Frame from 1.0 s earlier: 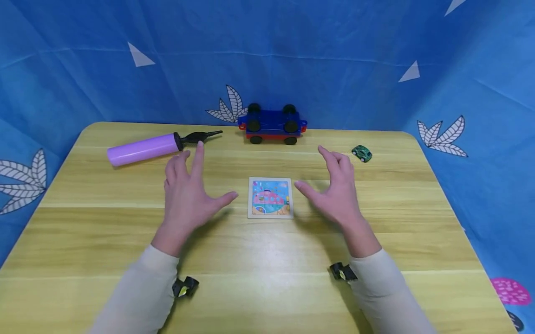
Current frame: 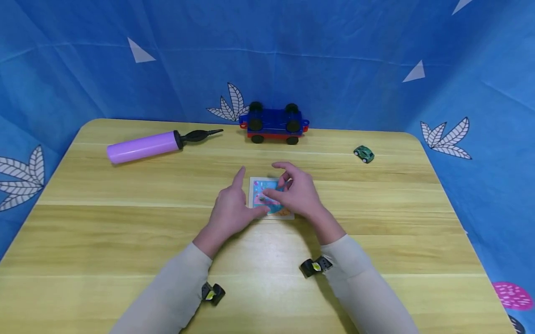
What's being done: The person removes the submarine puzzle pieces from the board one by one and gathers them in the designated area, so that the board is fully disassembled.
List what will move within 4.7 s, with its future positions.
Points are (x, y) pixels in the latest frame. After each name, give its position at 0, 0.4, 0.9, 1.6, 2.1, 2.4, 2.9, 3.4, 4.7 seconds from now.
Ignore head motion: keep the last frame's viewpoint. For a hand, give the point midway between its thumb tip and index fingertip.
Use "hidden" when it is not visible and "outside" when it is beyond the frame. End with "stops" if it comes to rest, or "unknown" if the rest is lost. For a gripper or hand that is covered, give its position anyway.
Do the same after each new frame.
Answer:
right hand: (270, 178) (262, 184) (263, 186) (263, 187) stops

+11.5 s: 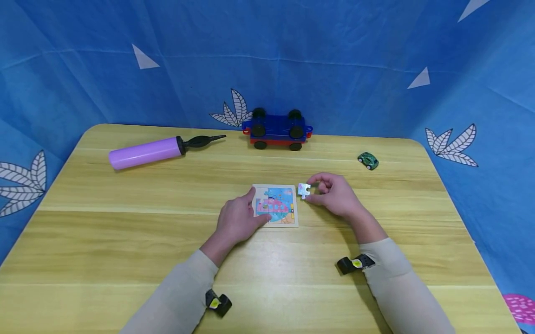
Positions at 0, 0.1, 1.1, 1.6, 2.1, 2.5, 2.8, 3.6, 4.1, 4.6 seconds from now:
blue and pink corner puzzle piece: (304, 190) (306, 189) (312, 191) stops
right hand: (308, 191) (309, 191) (317, 192) (317, 191) (311, 191) (293, 195) (282, 196) (273, 195) stops

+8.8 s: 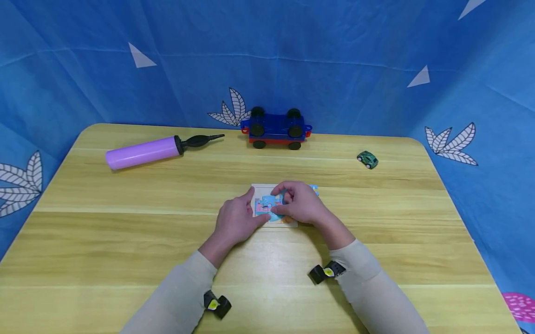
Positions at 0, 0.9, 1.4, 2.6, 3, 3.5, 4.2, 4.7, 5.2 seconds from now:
light blue edge puzzle piece: (269, 200) (270, 196) (275, 203) (322, 209) (332, 198) (331, 192) stops
right hand: (274, 202) (274, 198) (281, 204) (328, 209) (337, 200) (336, 192) stops

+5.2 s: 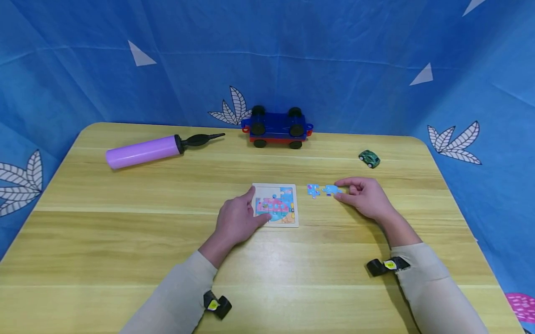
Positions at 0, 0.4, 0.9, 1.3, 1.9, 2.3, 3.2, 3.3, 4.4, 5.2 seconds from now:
right hand: (335, 190) (331, 191) (311, 194) (296, 193) (292, 194) stops

